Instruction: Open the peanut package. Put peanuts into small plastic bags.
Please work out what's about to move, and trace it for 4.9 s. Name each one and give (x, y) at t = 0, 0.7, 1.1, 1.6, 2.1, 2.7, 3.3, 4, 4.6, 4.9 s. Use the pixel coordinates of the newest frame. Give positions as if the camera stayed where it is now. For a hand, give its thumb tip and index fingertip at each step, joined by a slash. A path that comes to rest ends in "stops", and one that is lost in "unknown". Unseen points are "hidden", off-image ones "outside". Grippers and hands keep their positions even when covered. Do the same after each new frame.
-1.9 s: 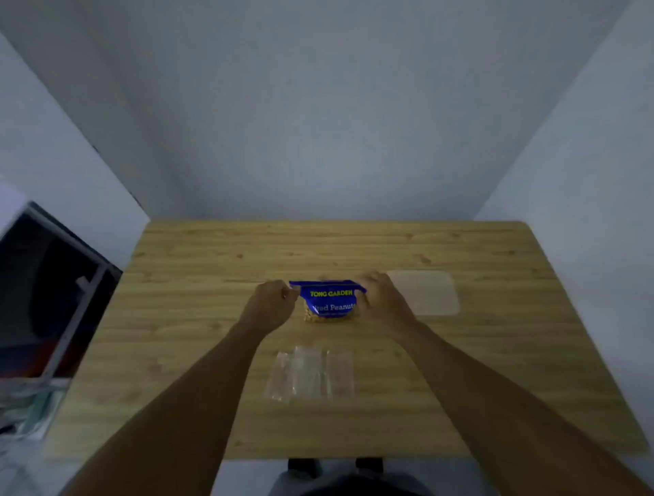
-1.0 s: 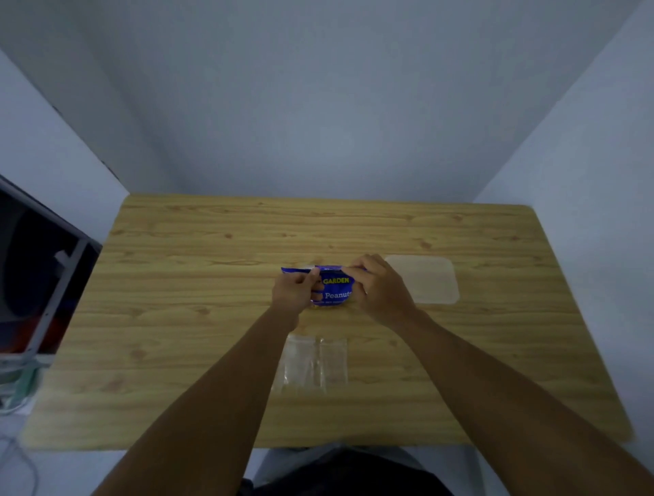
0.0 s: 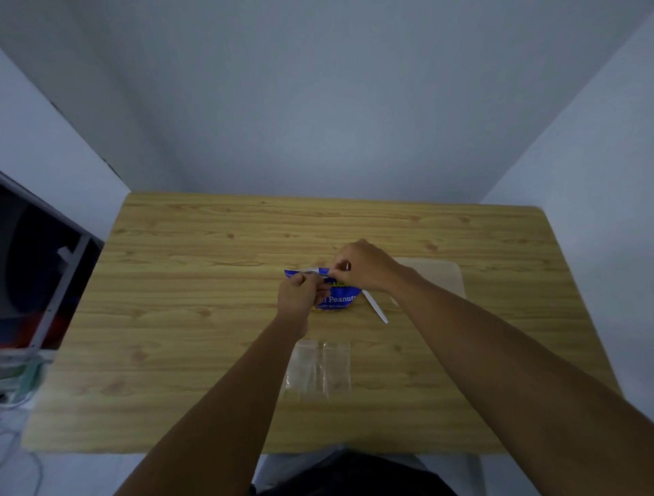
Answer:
white plastic spoon: (375, 306) (375, 306) (375, 306) (364, 291) (362, 269) (352, 266) (359, 272) stops
small clear plastic bag: (336, 367) (336, 367) (336, 367) (336, 367) (336, 367) (336, 367) (336, 367) (339, 371) (338, 373) (351, 349)
left hand: (317, 281)/(323, 281) (319, 303)/(323, 313) (315, 288)/(310, 300) (306, 271)/(304, 271) (306, 272)/(303, 272) (307, 273)/(304, 274) (294, 278)/(297, 282) (307, 385)/(311, 364) (316, 367)/(320, 355) (349, 336)/(341, 355)
right hand: (332, 271)/(334, 279) (335, 239)/(341, 243) (374, 241)/(367, 248) (367, 314)/(365, 302) (372, 285)/(373, 288) (361, 257)/(372, 266) (372, 269)/(381, 265) (342, 361)/(338, 347) (346, 352)/(349, 357) (359, 338)/(360, 339)

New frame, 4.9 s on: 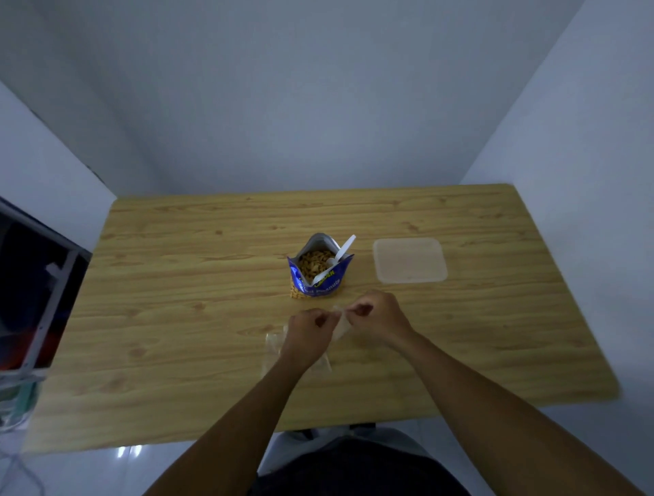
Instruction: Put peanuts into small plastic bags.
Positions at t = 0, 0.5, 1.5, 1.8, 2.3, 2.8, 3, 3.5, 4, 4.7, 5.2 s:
small clear plastic bag: (340, 323) (338, 305) (343, 306) (343, 306) (349, 311) (340, 296) (335, 294) (309, 284) (292, 278) (289, 278) (288, 274)
left hand: (338, 311)/(331, 330) (339, 303)/(352, 311) (342, 305)/(352, 311) (338, 307)/(350, 313) (344, 313)/(341, 327) (359, 319)/(339, 275) (349, 299)/(336, 276) (319, 290)/(313, 270) (303, 287)/(297, 259) stops
right hand: (348, 314)/(349, 314) (341, 311)/(343, 308) (344, 311)/(336, 301) (345, 303)/(340, 308) (350, 303)/(351, 302) (343, 283)/(350, 286) (335, 281)/(344, 284) (350, 247)/(367, 261) (347, 238)/(352, 254) (341, 242)/(342, 254) (362, 244)/(361, 250)

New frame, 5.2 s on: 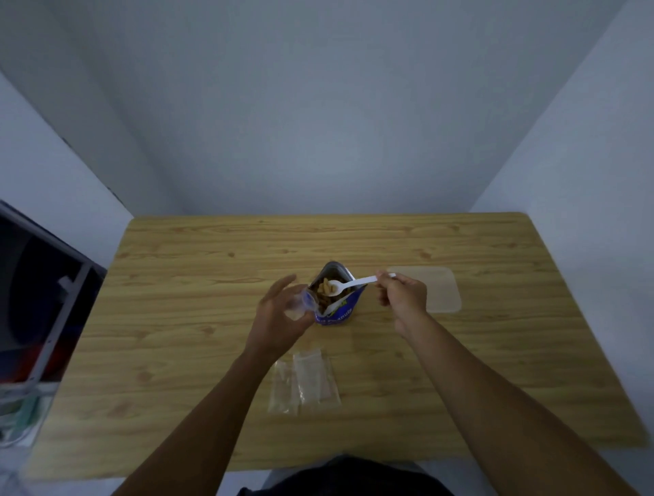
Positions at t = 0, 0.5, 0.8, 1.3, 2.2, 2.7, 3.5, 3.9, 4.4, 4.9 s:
white plastic spoon: (356, 282) (361, 268) (351, 261) (357, 247) (345, 287) (341, 291) (352, 284) (357, 263) (335, 257) (350, 290)
small clear plastic bag: (301, 305) (309, 288) (322, 280) (301, 282) (300, 298) (298, 299) (298, 295) (306, 287) (306, 279) (305, 300)
left hand: (312, 316)/(308, 289) (318, 296)/(315, 283) (334, 286)/(332, 275) (306, 289)/(306, 281) (305, 304)/(307, 289) (304, 304)/(305, 295) (305, 300)/(306, 291) (312, 293)/(313, 280) (314, 285)/(314, 267) (320, 300)/(316, 292)
right hand: (376, 274)/(376, 280) (385, 258)/(382, 263) (361, 248)/(360, 256) (378, 228)/(376, 238) (352, 274)/(358, 291) (349, 277)/(349, 291) (375, 276)/(374, 282) (382, 252)/(379, 257) (351, 240)/(349, 243) (360, 285)/(374, 267)

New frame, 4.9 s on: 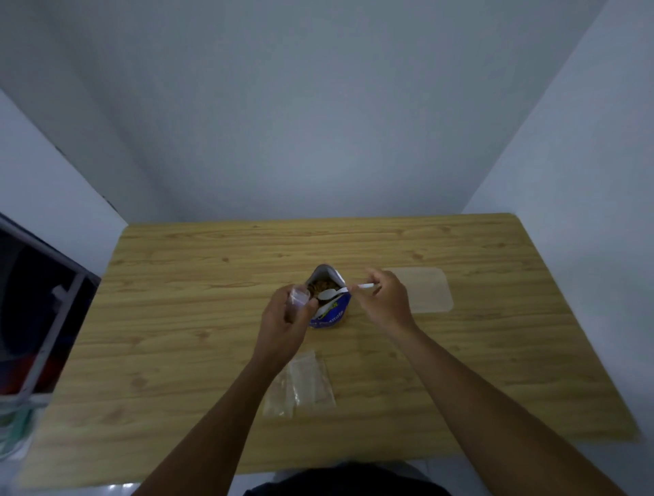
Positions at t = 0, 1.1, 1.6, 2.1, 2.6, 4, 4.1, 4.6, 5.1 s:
small clear plastic bag: (297, 301) (381, 373) stops
small clear plastic bag: (305, 378) (305, 378) (305, 378) (303, 382) (324, 349) (343, 328) (342, 326) (341, 326) (337, 320)
left hand: (311, 301)/(308, 293) (369, 380)/(364, 355) (295, 381)/(303, 363) (280, 401)/(291, 384) (309, 341)/(306, 345) (344, 320)/(331, 339) (342, 321)/(340, 340) (351, 330)/(336, 317) (347, 330)/(338, 303)
right hand: (351, 285)/(365, 268) (389, 368)/(387, 370) (340, 374)/(337, 368) (318, 375)/(321, 379) (332, 354)/(341, 349) (344, 322)/(350, 326) (344, 324)/(349, 329) (357, 320)/(364, 324) (351, 309)/(359, 315)

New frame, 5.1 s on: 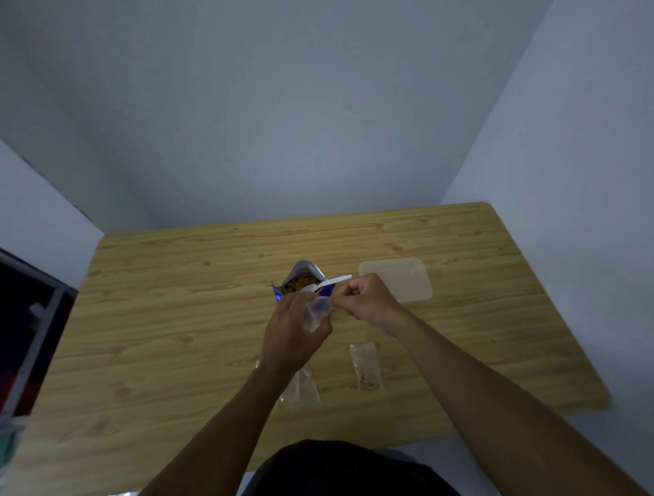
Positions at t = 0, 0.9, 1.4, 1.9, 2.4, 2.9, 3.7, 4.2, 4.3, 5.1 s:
white plastic spoon: (331, 281) (306, 271) (317, 270) (312, 281) (318, 282) (333, 270) (311, 256) (326, 257) (321, 270) (311, 285)
small clear plastic bag: (317, 313) (275, 297) (270, 302) (272, 303) (272, 304) (275, 287) (292, 270) (269, 279) (265, 282) (267, 292)
left hand: (327, 321)/(317, 297) (290, 308)/(280, 283) (287, 313)/(279, 287) (287, 316)/(284, 289) (286, 316)/(283, 290) (287, 293)/(283, 282) (300, 277)/(297, 274) (282, 288)/(278, 268) (280, 291)/(274, 270) (282, 298)/(277, 282)
right hand: (330, 301)/(337, 306) (307, 267)/(304, 263) (317, 259)/(318, 260) (311, 274)/(313, 276) (333, 269)/(330, 277) (355, 264)/(356, 267) (314, 248)/(315, 248) (340, 241)/(338, 242) (325, 258)/(324, 259) (318, 272)/(320, 280)

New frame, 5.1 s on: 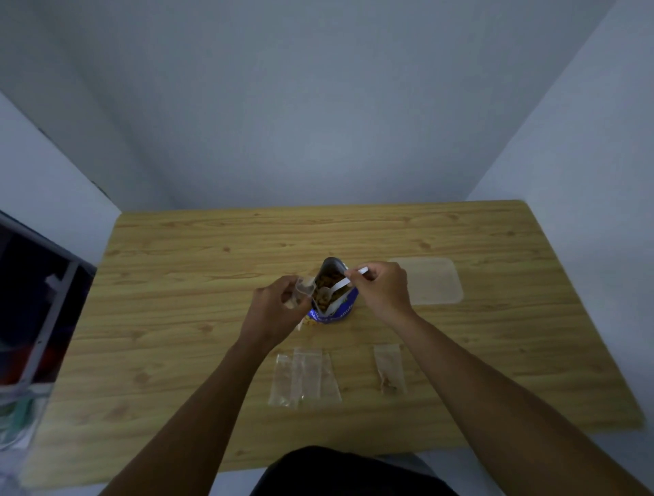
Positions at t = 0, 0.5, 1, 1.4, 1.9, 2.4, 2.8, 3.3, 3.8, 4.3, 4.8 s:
white plastic spoon: (341, 284) (344, 281) (361, 272) (356, 257) (370, 244) (354, 284) stops
small clear plastic bag: (299, 292) (298, 292) (303, 285) (324, 273) (311, 278) (336, 311) (364, 337) (401, 366) (413, 367) stops
small clear plastic bag: hidden hidden hidden hidden hidden hidden hidden (337, 375) (337, 375) (337, 375) (329, 385)
left hand: (311, 297)/(306, 279) (309, 297)/(305, 279) (312, 292)/(305, 275) (336, 275)/(332, 263) (323, 283)/(316, 266) (353, 318)/(340, 318) (354, 325)/(358, 331) (392, 355)/(393, 349) (383, 387)/(390, 360) (306, 384)/(311, 361) (297, 399)/(307, 379)
right hand: (349, 270)/(350, 279) (360, 267)/(358, 272) (383, 265)/(384, 269) (369, 244)/(368, 244) (395, 230)/(390, 233) (384, 283)/(400, 269) (371, 342)/(370, 333) (413, 355)/(414, 357) (426, 355)/(426, 345) (349, 370)/(350, 366) (351, 380)/(354, 370)

